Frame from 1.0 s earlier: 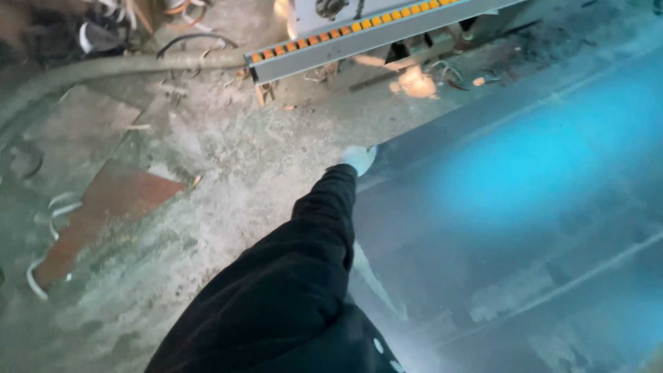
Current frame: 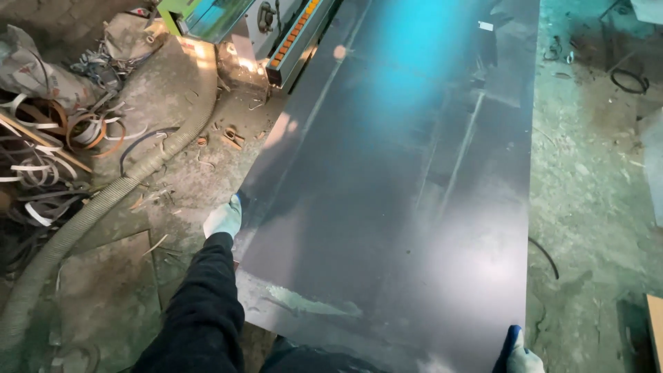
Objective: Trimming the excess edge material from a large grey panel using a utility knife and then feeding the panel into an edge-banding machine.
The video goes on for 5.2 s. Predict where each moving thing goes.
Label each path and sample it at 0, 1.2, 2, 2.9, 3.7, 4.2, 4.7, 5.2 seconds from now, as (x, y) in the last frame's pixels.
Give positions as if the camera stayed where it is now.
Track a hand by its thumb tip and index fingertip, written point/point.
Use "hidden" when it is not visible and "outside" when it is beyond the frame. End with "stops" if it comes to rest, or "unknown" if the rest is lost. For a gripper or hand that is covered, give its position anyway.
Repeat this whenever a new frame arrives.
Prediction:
large dark grey panel: (414, 114) outside hidden hidden hidden hidden hidden hidden
left hand: (233, 193)/(232, 214) outside outside outside unknown
right hand: (517, 321)/(502, 362) outside outside outside outside outside outside outside

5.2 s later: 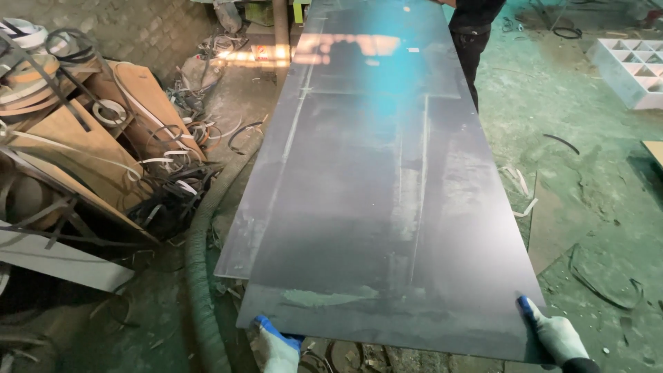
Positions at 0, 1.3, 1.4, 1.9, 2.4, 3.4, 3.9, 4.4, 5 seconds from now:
large dark grey panel: (371, 109) (376, 84) (377, 58) (379, 42) (379, 25) outside stops
left hand: (257, 313)/(273, 304) (339, 217)/(342, 223) (353, 213)/(354, 222) unknown
right hand: (518, 294)/(531, 338) (483, 204)/(493, 222) (471, 199)/(476, 221) (460, 170)/(469, 192) (466, 146)/(458, 163) (451, 127)/(442, 131) (457, 121)/(447, 127) (493, 127)/(480, 134) (511, 123)/(501, 128)

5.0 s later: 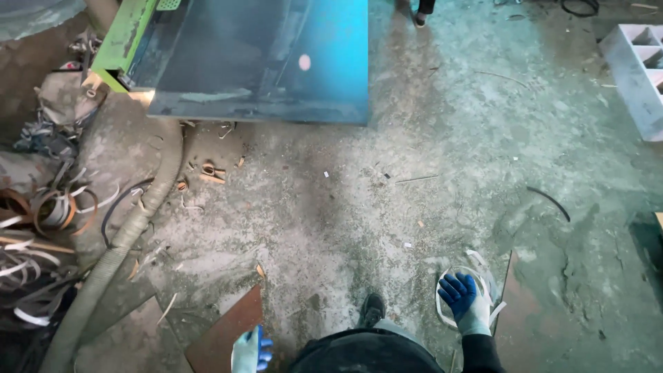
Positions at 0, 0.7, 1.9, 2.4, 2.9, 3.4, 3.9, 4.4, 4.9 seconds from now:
large dark grey panel: (264, 36) (264, 36) (264, 36) (264, 36) (264, 36) (264, 36) outside outside outside
left hand: (257, 322)/(266, 333) (327, 222)/(325, 230) (303, 123)/(301, 133) (302, 72)/(299, 82) (294, 33)/(295, 42) outside outside outside outside
right hand: (470, 276)/(456, 273) (461, 218)/(446, 222) (414, 112)/(404, 122) (395, 35)/(389, 50) (384, 23)/(378, 38) outside outside outside outside

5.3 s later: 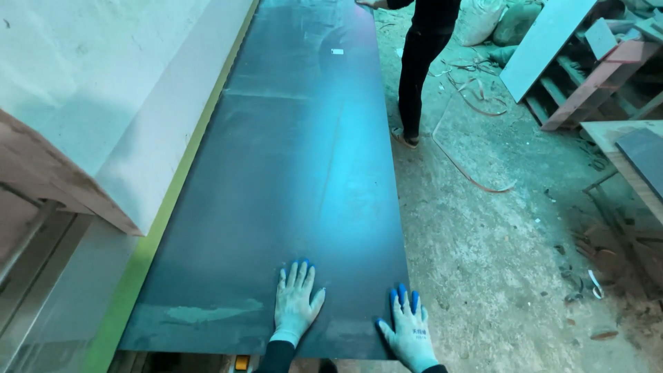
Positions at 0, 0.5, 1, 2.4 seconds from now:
large dark grey panel: (295, 114) (305, 89) (323, 62) (340, 37)
left hand: (326, 290)/(313, 265) (311, 285)/(297, 261) (308, 242)/(294, 227) (350, 137)/(335, 137)
right hand: (377, 316)/(394, 290) (363, 303)/(378, 271) (367, 242)/(375, 221) unknown

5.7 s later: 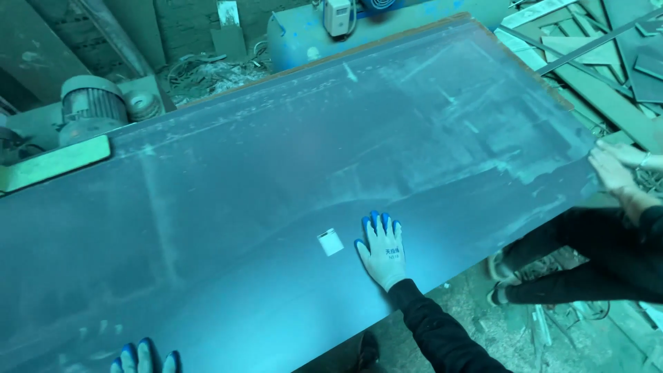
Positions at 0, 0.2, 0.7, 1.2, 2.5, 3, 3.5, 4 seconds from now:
large dark grey panel: (238, 202) (218, 204) (140, 271) (92, 337) (151, 297) (146, 298) (143, 284) (218, 266)
left hand: (173, 372)/(167, 354) (130, 370)/(109, 343) outside outside outside outside outside outside
right hand: (355, 240)/(366, 216) (286, 286)/(301, 260) outside outside outside outside outside outside

